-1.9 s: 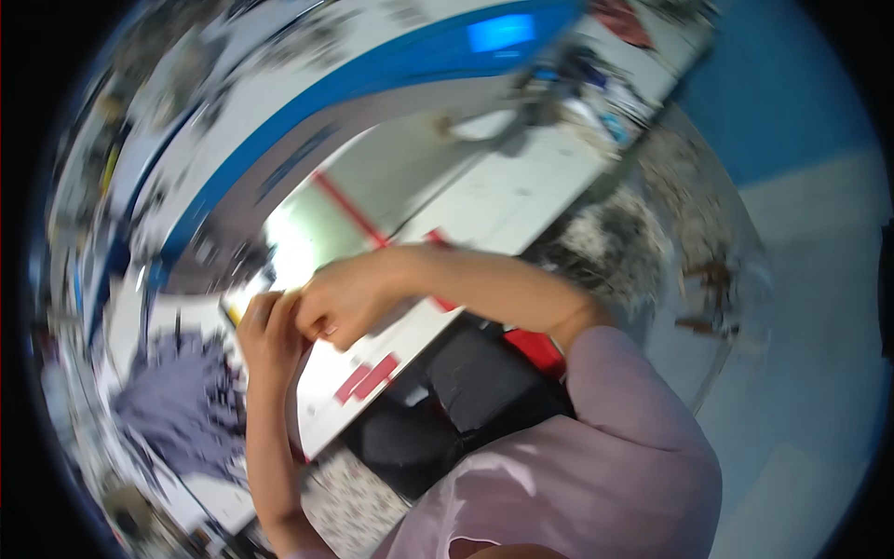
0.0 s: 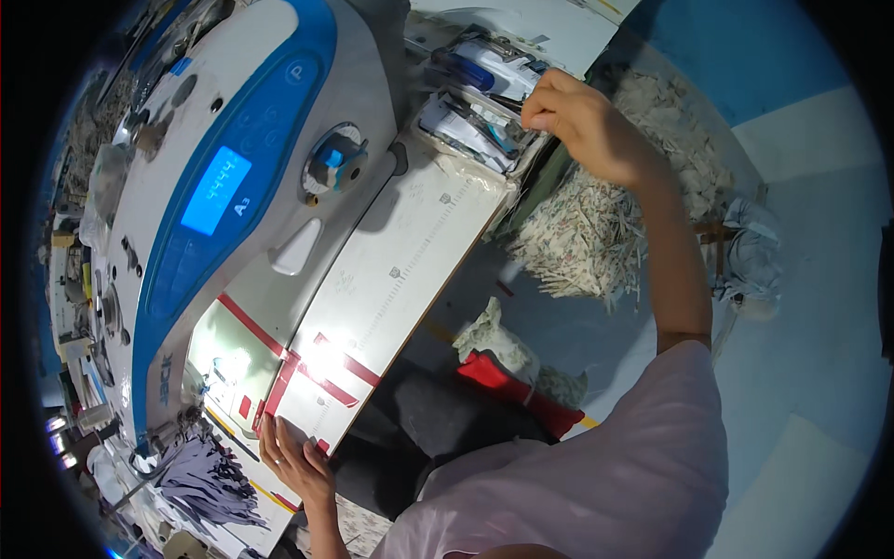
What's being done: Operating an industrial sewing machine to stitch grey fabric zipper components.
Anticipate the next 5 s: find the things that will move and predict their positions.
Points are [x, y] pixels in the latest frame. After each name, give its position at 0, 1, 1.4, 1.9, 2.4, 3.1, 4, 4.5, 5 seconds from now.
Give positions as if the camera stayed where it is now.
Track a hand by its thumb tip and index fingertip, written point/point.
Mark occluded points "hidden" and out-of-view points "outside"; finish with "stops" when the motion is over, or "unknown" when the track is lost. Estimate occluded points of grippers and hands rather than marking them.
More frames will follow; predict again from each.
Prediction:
long screwdriver with blue handle: [482, 81] hidden hidden hidden hidden hidden [481, 203] [251, 484] [199, 417]
left hand: [302, 441]/[276, 418] [237, 404]/[233, 393] [214, 366]/[209, 360] [213, 368]/[207, 361] [220, 362]/[209, 358] [236, 391]/[223, 383] [303, 483]/[290, 472] [258, 520]/[257, 509] [188, 456]/[195, 445]
right hand: [540, 114]/[535, 116] [272, 419]/[251, 423] [271, 383]/[255, 383] [271, 380]/[255, 378] [273, 383]/[257, 384] [291, 393]/[286, 397] [485, 203]/[484, 157] [227, 441]/[234, 455] [199, 379]/[197, 395]

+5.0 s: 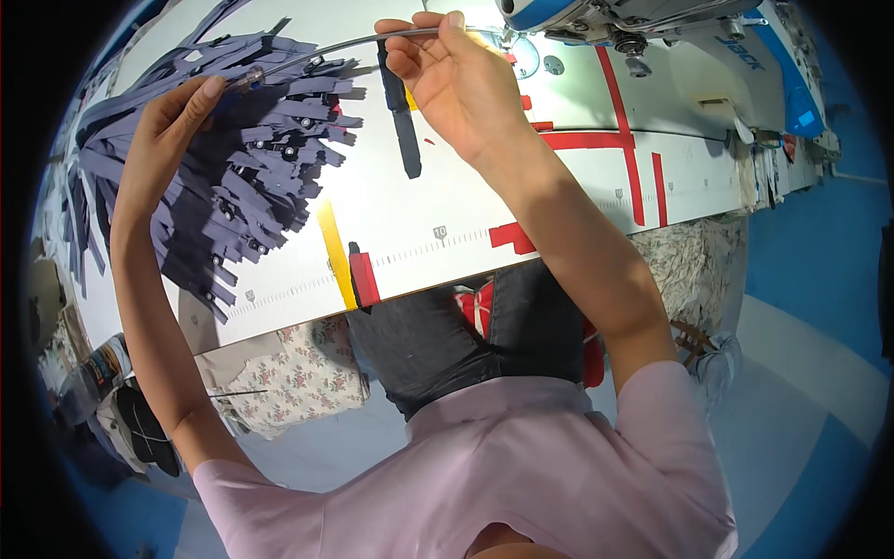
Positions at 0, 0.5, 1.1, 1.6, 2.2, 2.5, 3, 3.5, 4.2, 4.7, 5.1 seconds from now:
long screwdriver with blue handle: [307, 57] [319, 59] [310, 57] [311, 54] [316, 46] [325, 64] [400, 142] hidden hidden hidden hidden
left hand: [218, 85]/[226, 95] [225, 86]/[227, 113] [230, 84]/[229, 105] [227, 94]/[233, 78] [252, 83]/[231, 87] [271, 95]/[231, 99] [321, 172]/[274, 145] [606, 234]/[617, 208] [489, 96]/[480, 71] [493, 93]/[490, 72] [491, 100]/[492, 79]
right hand: [461, 17]/[417, 21] [459, 16]/[415, 26] [450, 14]/[414, 18] [451, 15]/[427, 19] [454, 9]/[419, 14] [447, 20]/[414, 29] [536, 124]/[502, 117] [767, 170]/[762, 172] [807, 81]/[789, 73] [809, 106]/[803, 87] [813, 102]/[800, 86]

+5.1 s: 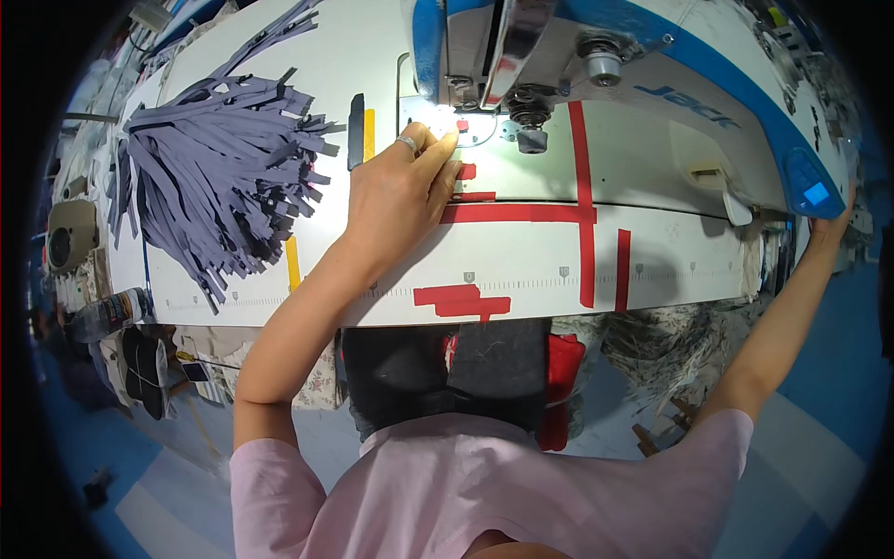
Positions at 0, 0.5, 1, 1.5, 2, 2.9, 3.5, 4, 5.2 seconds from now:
tied bundle of grey zippers: [217, 170] [217, 170] [217, 170] [217, 170] [217, 170] [217, 170] [217, 170] [242, 154] [110, 173]
clear plastic bottle with dark label: [106, 314] [106, 314] [106, 314] [106, 314] [106, 314] [153, 378] [226, 377] [239, 370] [239, 370]
left hand: [455, 163]/[459, 142] [429, 148]/[435, 129] [425, 140]/[431, 122] [424, 143]/[432, 126] [436, 178]/[436, 154] [154, 355]/[150, 368] [252, 361]/[254, 365] [130, 158]/[127, 127] unknown
right hand: [847, 179]/[836, 159] [841, 160]/[823, 140] [796, 211]/[761, 207] [771, 188]/[743, 208] [775, 200]/[745, 202] [564, 211]/[563, 206] [538, 224]/[537, 214] [540, 237]/[543, 227] unknown

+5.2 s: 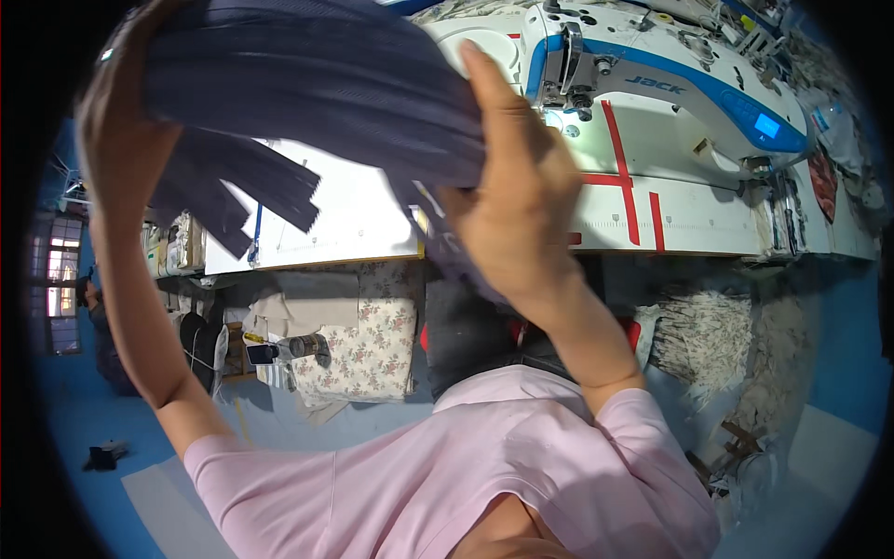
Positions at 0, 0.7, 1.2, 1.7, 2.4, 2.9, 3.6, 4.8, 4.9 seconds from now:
tied bundle of grey zippers: [321, 91] [438, 178] [454, 200] [450, 205] [455, 206] [470, 206] [493, 198] stops
right hand: [444, 151]/[478, 50] [469, 217]/[472, 165] [567, 192]/[579, 174] [566, 181]/[570, 169] [579, 148]/[568, 155] [573, 153]/[574, 157] [554, 161]/[561, 161] [688, 134]/[709, 112] [712, 129]/[736, 108]

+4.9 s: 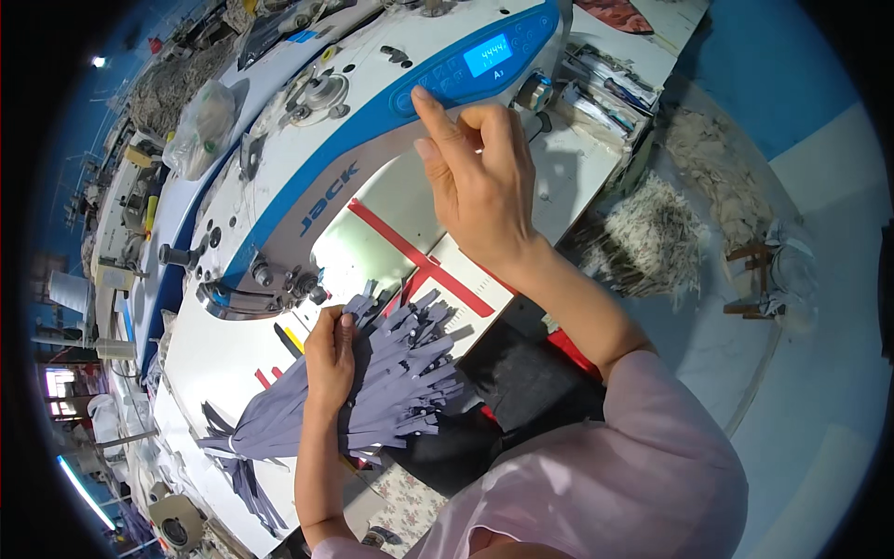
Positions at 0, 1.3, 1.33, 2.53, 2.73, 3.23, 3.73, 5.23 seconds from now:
left hand: [346, 315]/[346, 317] [336, 316]/[338, 327] [336, 315]/[339, 325] [336, 311]/[331, 310] [332, 309]/[327, 308] [331, 309]/[325, 305] stops
right hand: [425, 147]/[417, 97] [349, 305]/[343, 287] [348, 304]/[341, 288] [378, 284]/[353, 277] [364, 290]/[352, 278] stops

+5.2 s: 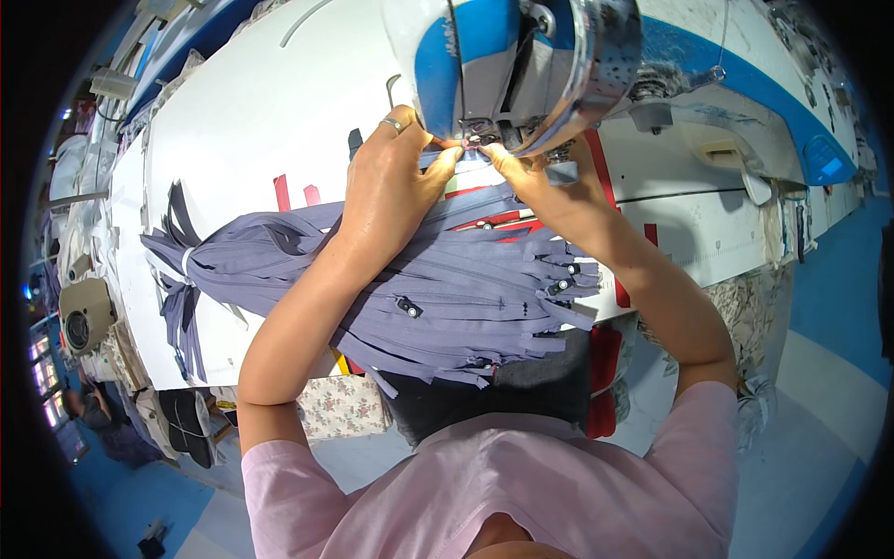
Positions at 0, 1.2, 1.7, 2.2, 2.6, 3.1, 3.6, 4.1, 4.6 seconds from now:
left hand: [450, 157]/[428, 151] [426, 151]/[415, 146] [438, 158]/[427, 152] [442, 154]/[424, 152] [442, 160]/[422, 153] [438, 163]/[428, 149] [439, 162]/[428, 147] [439, 156]/[432, 133] [443, 155]/[435, 132]
right hand: [505, 170]/[501, 151] [522, 187]/[521, 169] [514, 188]/[517, 169] [498, 165]/[502, 141] [502, 172]/[508, 149] [518, 172]/[512, 157] [513, 174]/[507, 152] [501, 159]/[508, 147] [505, 160]/[512, 148]

